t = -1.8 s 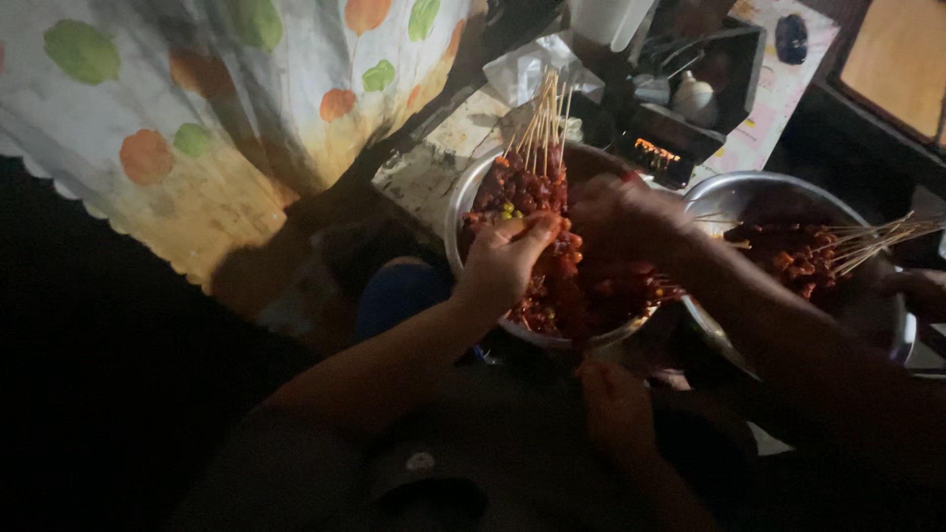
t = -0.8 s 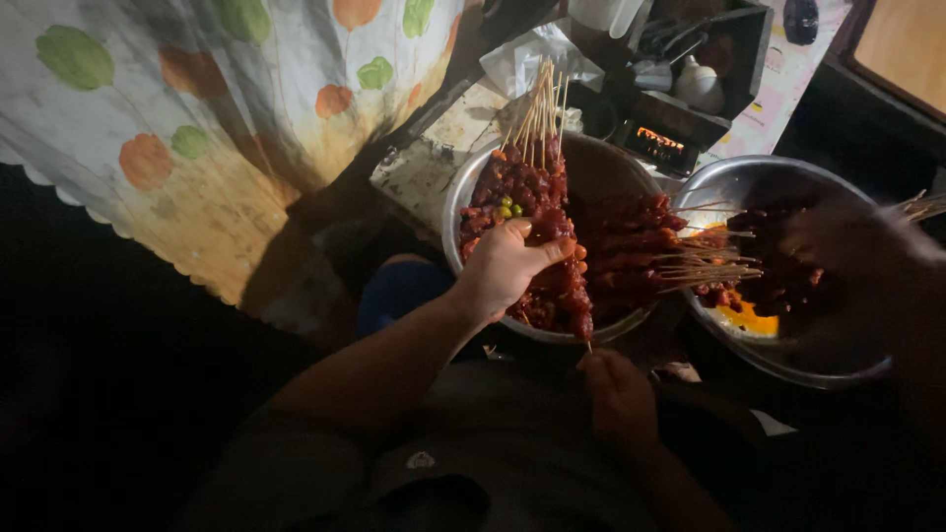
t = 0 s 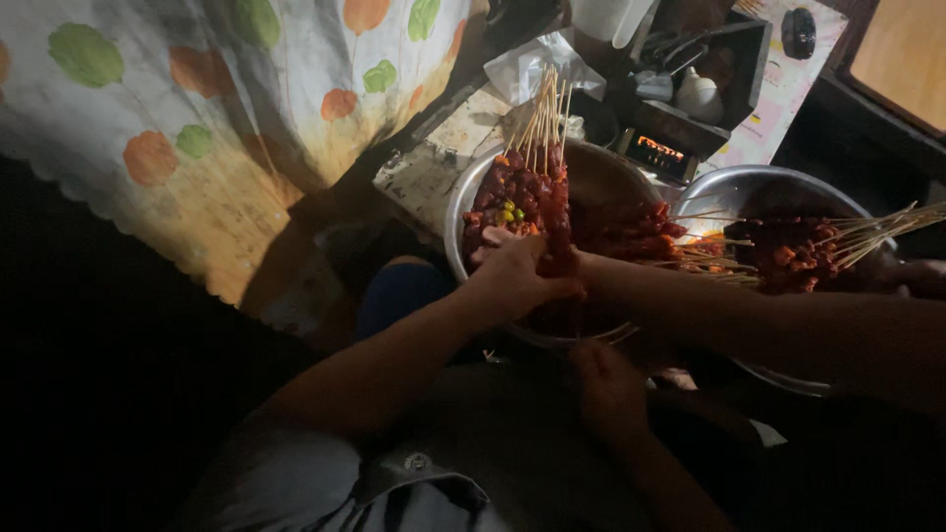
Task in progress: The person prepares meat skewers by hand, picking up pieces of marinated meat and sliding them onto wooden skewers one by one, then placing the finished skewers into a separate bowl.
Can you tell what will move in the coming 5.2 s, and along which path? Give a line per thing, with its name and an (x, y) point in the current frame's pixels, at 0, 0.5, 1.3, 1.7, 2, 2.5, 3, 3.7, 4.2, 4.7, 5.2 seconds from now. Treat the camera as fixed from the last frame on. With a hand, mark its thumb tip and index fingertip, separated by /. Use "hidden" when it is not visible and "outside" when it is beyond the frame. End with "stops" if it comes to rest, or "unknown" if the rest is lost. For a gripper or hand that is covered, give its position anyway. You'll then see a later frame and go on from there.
meat skewer: (560, 257) (558, 258) (584, 273) (581, 280) (583, 278) (637, 209) (616, 205) hidden hidden hidden hidden
meat skewer: hidden hidden hidden hidden hidden hidden hidden (533, 161) (529, 157) (545, 174) (559, 235)
left hand: (580, 293)/(572, 262) (572, 301)/(559, 255) (545, 219)/(547, 206) (548, 222)/(542, 219) (540, 219)/(538, 212) (521, 229)/(522, 221) (515, 237)/(516, 229) (541, 207)/(543, 202) (536, 206)/(534, 193) (510, 197)/(510, 192) (563, 244)/(567, 241)
right hand: (578, 348)/(570, 353) (580, 339)/(569, 341) (619, 344)/(610, 344) (620, 352)/(616, 342) (633, 337)/(629, 329) (734, 198)/(727, 200) (714, 188)/(710, 166) (702, 437)/(712, 425) (702, 421)/(704, 416) (702, 402)/(702, 389) (570, 346)/(553, 328)

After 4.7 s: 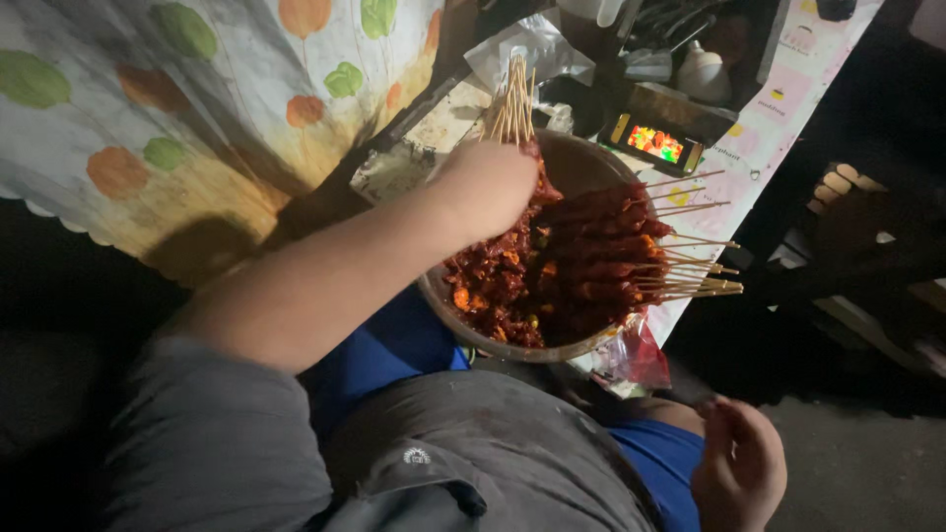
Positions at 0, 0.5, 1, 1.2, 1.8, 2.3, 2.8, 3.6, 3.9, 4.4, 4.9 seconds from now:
meat skewer: (538, 174) (548, 241) (550, 254) (547, 251) (538, 259) (534, 274) (537, 299) (528, 299) (533, 292) (554, 289) (558, 289)
left hand: (501, 200)/(503, 195) (548, 251)/(556, 247) (562, 278)/(574, 284) (562, 282)/(569, 286) (556, 295)/(560, 297) (536, 258)/(552, 276) (537, 259)/(551, 271) (505, 213)/(529, 224) (526, 236)/(547, 247) (451, 281)/(457, 280) (450, 295)/(444, 288)
right hand: (715, 416)/(716, 402) (562, 358)/(548, 337) (563, 356)/(555, 354) (556, 359)/(552, 356) (557, 356)/(553, 353) (549, 367)/(541, 367) (551, 366)/(542, 366) (546, 378)/(540, 376) (548, 377)/(541, 376) (570, 377)/(561, 376) (576, 379)/(567, 378)

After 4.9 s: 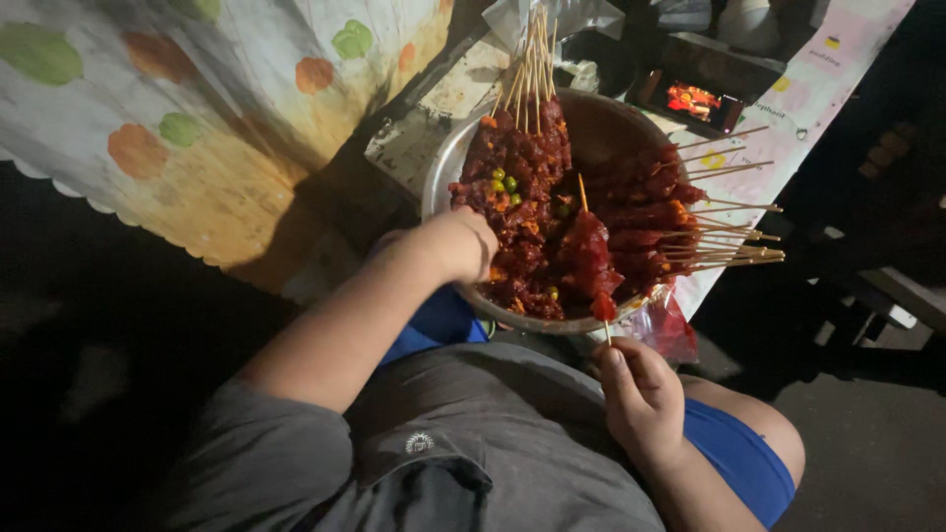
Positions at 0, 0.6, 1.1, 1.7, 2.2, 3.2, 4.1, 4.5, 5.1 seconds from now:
meat skewer: (593, 260) (615, 259) (610, 258) (569, 271) (562, 280) (568, 276) (571, 278) (571, 281) (570, 266)
piece of marinated meat: hidden hidden (530, 221) (521, 188) (528, 195) (540, 202) (555, 235) (555, 236) hidden
left hand: (479, 266)/(472, 259) (509, 221)/(508, 219) (526, 225)/(518, 219) (510, 171)/(522, 172) (519, 176)/(528, 175) (525, 189)/(545, 193) (545, 215)/(566, 217) (555, 216)/(565, 209) (582, 290)/(586, 268)
right hand: (610, 354)/(600, 353) (624, 356)/(615, 348) (621, 355)/(611, 352) (595, 363)/(589, 359) stops

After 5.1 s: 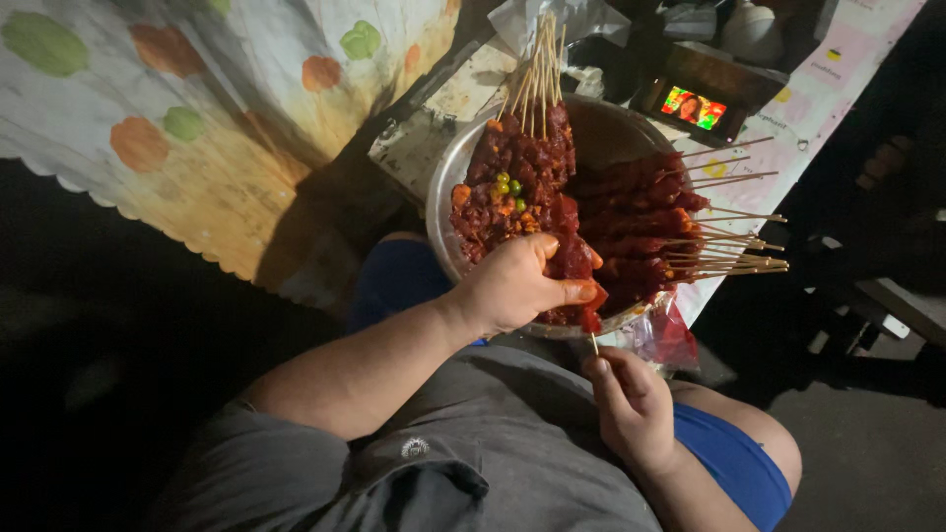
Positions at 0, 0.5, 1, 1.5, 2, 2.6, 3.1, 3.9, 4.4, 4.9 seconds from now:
meat skewer: (575, 266) (586, 251) (668, 211) (650, 158) (657, 169) (657, 169) hidden hidden hidden hidden
meat skewer: hidden hidden hidden hidden hidden (577, 126) (585, 124) (643, 193) (669, 207) (692, 202)
left hand: (590, 291)/(594, 268) (601, 301)/(608, 256) (549, 256)/(542, 191) (506, 251)/(513, 216) (537, 208)/(542, 176) (567, 189)/(565, 178) (543, 161)/(542, 155) (653, 224)/(663, 208) (571, 294)/(583, 255) (565, 291)/(571, 277)
right hand: (598, 367)/(589, 364) (610, 357)/(598, 352) (764, 293)/(766, 291) (732, 139)/(717, 137) (868, 275)/(871, 258) (769, 437)/(783, 425) (783, 424)/(790, 410) (639, 327)/(625, 313) (653, 316)/(649, 305) (662, 297)/(657, 294)

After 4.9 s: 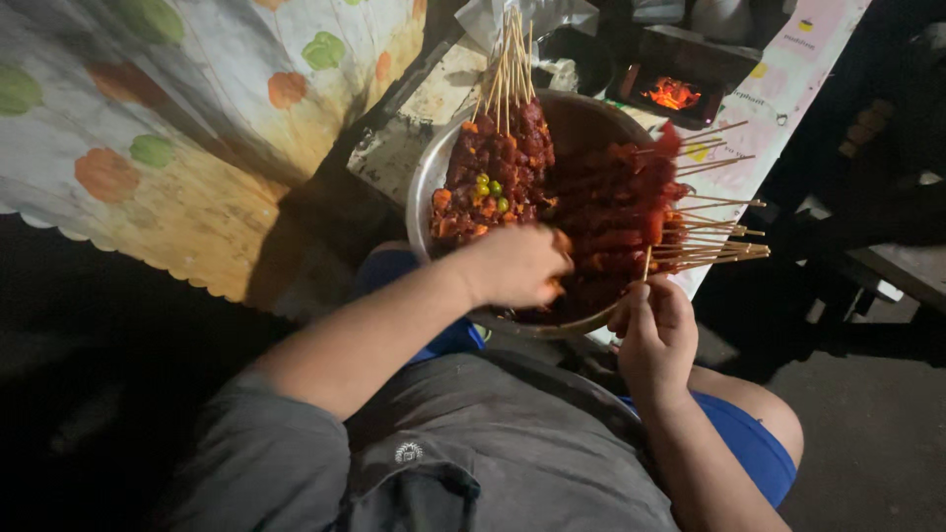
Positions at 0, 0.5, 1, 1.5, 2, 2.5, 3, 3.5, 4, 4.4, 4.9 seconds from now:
pile of finished meat skewers: (612, 216) (612, 216) (612, 216) (612, 220) (616, 183) stops
left hand: (540, 291)/(547, 276) (520, 277)/(525, 258) (499, 281)/(500, 270) (574, 272)/(574, 263) (590, 265)/(586, 245) (532, 241)/(526, 228) (553, 237)/(546, 216) (531, 253)/(521, 238) (537, 260)/(533, 242) (573, 257)/(565, 241) (598, 224)/(593, 194)

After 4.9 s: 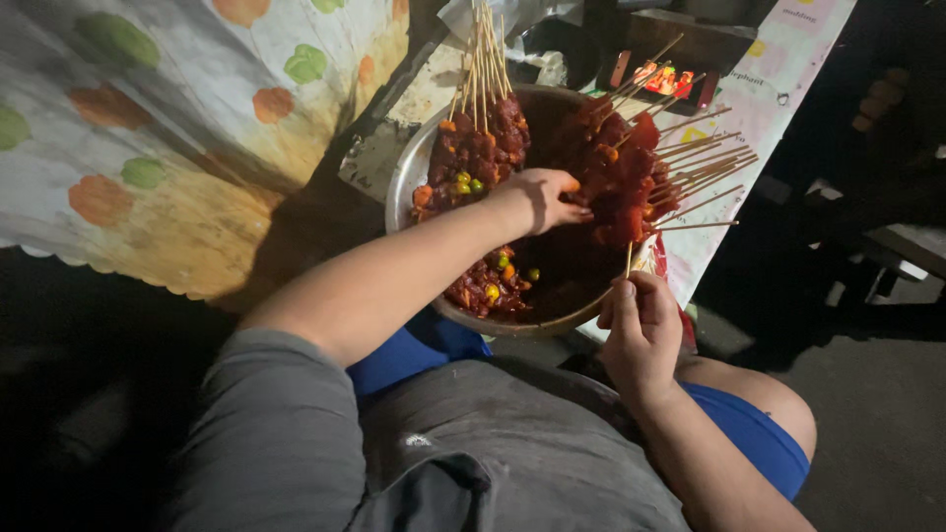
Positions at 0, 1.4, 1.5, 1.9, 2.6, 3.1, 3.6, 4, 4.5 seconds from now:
meat skewer: (637, 179) (638, 180) (635, 178) (630, 174) (559, 215) (528, 234) (523, 219) stops
piece of marinated meat: hidden hidden hidden (463, 232) (467, 217) (519, 243) (528, 255) stops
left hand: (579, 215)/(574, 185) (519, 257)/(528, 248) (509, 263)/(514, 253) (447, 239)/(451, 233) (474, 230)/(472, 216) (522, 232)/(519, 250) (532, 236)/(538, 264) (530, 241)/(537, 265) (535, 244)/(540, 267)
right hand: (622, 285)/(619, 279) (624, 283)/(619, 279) (623, 283)/(618, 279) (621, 282)/(616, 277) (588, 311)/(577, 311) (564, 317)/(554, 318) (544, 321)/(542, 317) stops

